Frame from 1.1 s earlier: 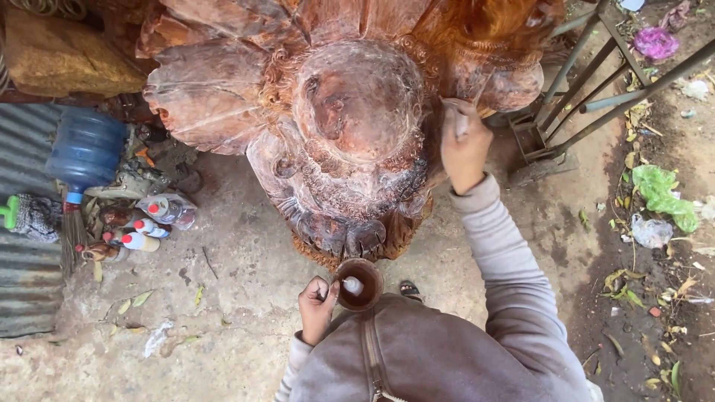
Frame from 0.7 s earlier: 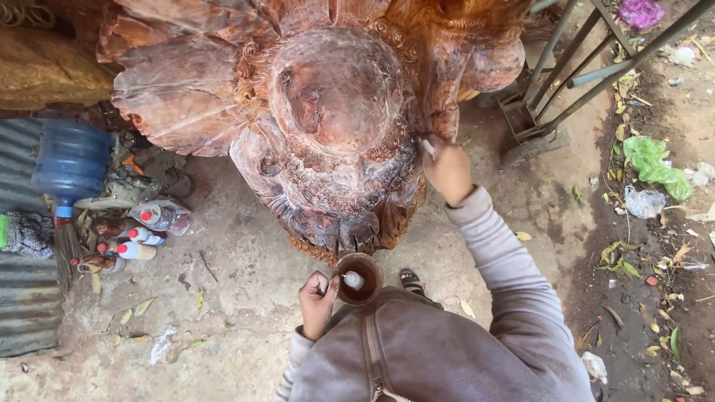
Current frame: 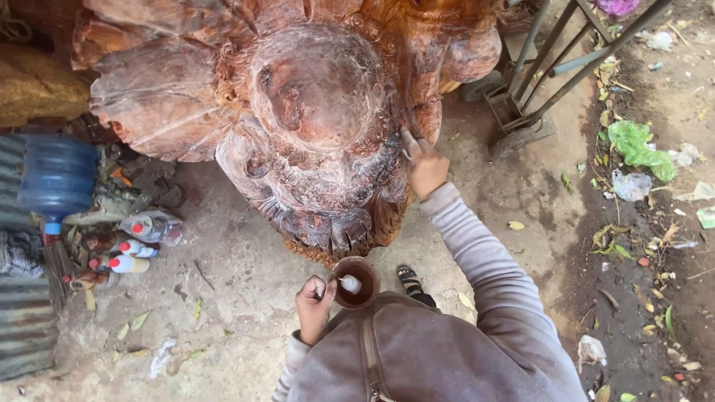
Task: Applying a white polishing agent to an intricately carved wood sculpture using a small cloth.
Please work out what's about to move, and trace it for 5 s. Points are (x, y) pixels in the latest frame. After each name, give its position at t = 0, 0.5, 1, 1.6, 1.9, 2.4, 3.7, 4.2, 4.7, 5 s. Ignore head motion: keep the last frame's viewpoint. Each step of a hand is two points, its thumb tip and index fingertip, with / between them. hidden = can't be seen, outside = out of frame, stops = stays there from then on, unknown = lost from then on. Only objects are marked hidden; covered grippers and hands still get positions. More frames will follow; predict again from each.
brown cup with white-tipped applicator: (355, 284) (357, 287) (356, 280) (356, 287) (359, 283) (409, 252) (428, 241) (431, 239) (435, 231) (446, 229)
small white cloth: (409, 143) (409, 172) (421, 170) (415, 190) (427, 180) (431, 154) (423, 168) (438, 141) (445, 150) (432, 124)
left hand: (333, 284)/(319, 300) (337, 283)/(322, 300) (335, 280)/(321, 297) (335, 286)/(321, 304) (340, 283)/(328, 302) (390, 258)/(386, 279) (412, 249)/(411, 271) (414, 245)/(411, 266) (423, 239)/(418, 258) (430, 235)/(424, 253)
right hand: (408, 149)/(405, 132) (408, 177)/(403, 159) (432, 177)/(423, 168) (419, 199)/(418, 194) (431, 180)/(430, 175) (423, 154)/(438, 153) (414, 167)/(431, 165) (429, 130)/(449, 137) (436, 142)/(453, 150) (421, 121)/(446, 129)

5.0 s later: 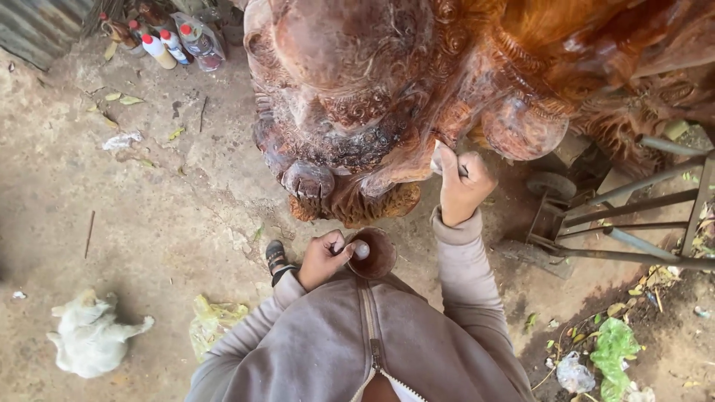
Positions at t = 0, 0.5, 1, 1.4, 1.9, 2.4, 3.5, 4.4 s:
brown cup with white-tipped applicator: (370, 254) (352, 249) (308, 237) (260, 228) (245, 220) (248, 217) (310, 229) (351, 249)
small white cloth: (439, 159) (434, 148) (420, 148) hidden hidden hidden (387, 189) (427, 180)
left hand: (354, 245)/(334, 252) (335, 244)/(316, 253) (291, 230)/(269, 239) (244, 218)/(221, 224) (228, 209)/(205, 214) (235, 205)/(209, 208) (295, 218)/(270, 223) (332, 242)/(312, 253)
right hand: (432, 146)/(446, 174) (437, 137)/(448, 169) (426, 140)/(428, 174) (430, 146)/(431, 177) (455, 90)/(452, 136) (460, 121)/(472, 143) (390, 180)/(402, 199) (427, 171)/(441, 180)

